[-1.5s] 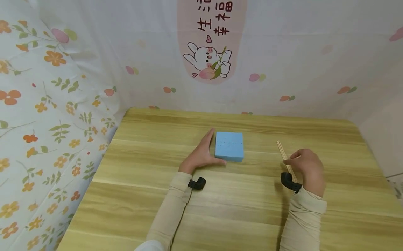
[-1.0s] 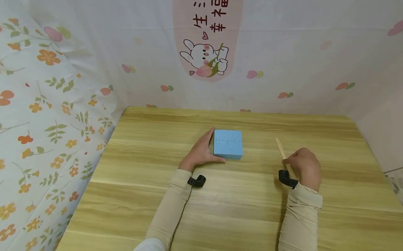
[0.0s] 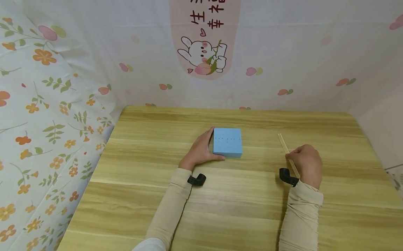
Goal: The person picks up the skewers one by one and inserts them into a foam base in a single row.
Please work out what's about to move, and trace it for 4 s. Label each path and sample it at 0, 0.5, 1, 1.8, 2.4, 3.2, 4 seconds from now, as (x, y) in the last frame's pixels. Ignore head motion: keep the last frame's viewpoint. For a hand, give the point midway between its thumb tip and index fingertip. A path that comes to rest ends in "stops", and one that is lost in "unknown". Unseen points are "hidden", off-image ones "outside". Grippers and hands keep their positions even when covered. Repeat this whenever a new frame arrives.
thin bamboo skewer: (292, 160) (292, 156) (263, 110) (221, 116) (219, 119) stops
right hand: (292, 158) (294, 155) (261, 116) (220, 121) (218, 123) (229, 124) (299, 161)

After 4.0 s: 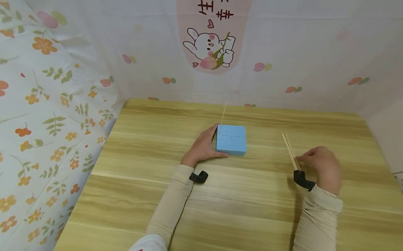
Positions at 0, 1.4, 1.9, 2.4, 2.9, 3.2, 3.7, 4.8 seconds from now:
thin bamboo skewer: hidden (298, 159) (294, 134) (243, 114) (229, 119) (229, 118) (225, 119) (225, 119)
right hand: (304, 162) (304, 162) (296, 139) (245, 114) (229, 121) (227, 123) (227, 124) (259, 131)

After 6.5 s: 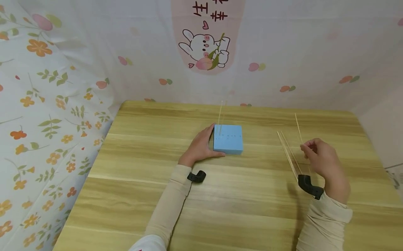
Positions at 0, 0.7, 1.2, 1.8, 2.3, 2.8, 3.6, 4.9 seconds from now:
thin bamboo skewer: (302, 142) (241, 114) (230, 115) (229, 116) stops
right hand: (304, 147) (241, 115) (228, 121) (228, 121) (226, 123) (226, 124) (256, 134) (295, 158)

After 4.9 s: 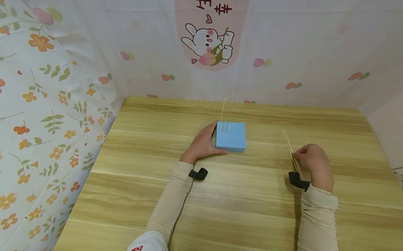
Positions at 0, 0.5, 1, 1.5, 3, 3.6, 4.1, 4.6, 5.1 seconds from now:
thin bamboo skewer: (294, 156) (295, 155) (297, 133) (269, 111) (235, 116) stops
right hand: (299, 157) (300, 158) (301, 138) (267, 112) (235, 120) (236, 120) (236, 120) (266, 132) (303, 154)

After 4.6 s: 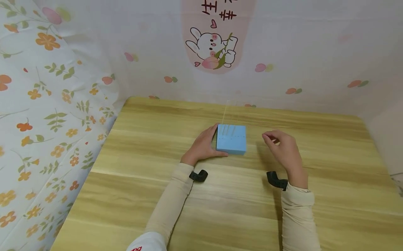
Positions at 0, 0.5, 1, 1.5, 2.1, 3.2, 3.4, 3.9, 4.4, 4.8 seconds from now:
thin bamboo skewer: hidden hidden (294, 162) (294, 162) (294, 160) (246, 115) (246, 114) (246, 115) (245, 116) (243, 118)
right hand: (266, 136) (302, 158) (299, 166) (299, 167) (298, 164) (244, 122) (243, 123) stops

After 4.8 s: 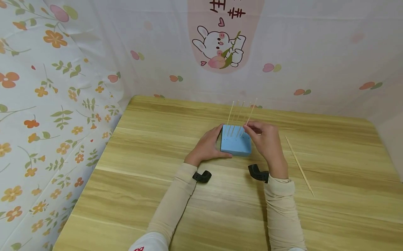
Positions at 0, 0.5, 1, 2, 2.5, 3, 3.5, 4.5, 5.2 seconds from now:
thin bamboo skewer: hidden hidden hidden (299, 164) (299, 164) (302, 157) (273, 117) (259, 118) (255, 120)
right hand: (247, 126) (246, 128) (250, 130) (304, 168) (305, 167) (305, 159) (275, 119) (257, 122) (252, 125)

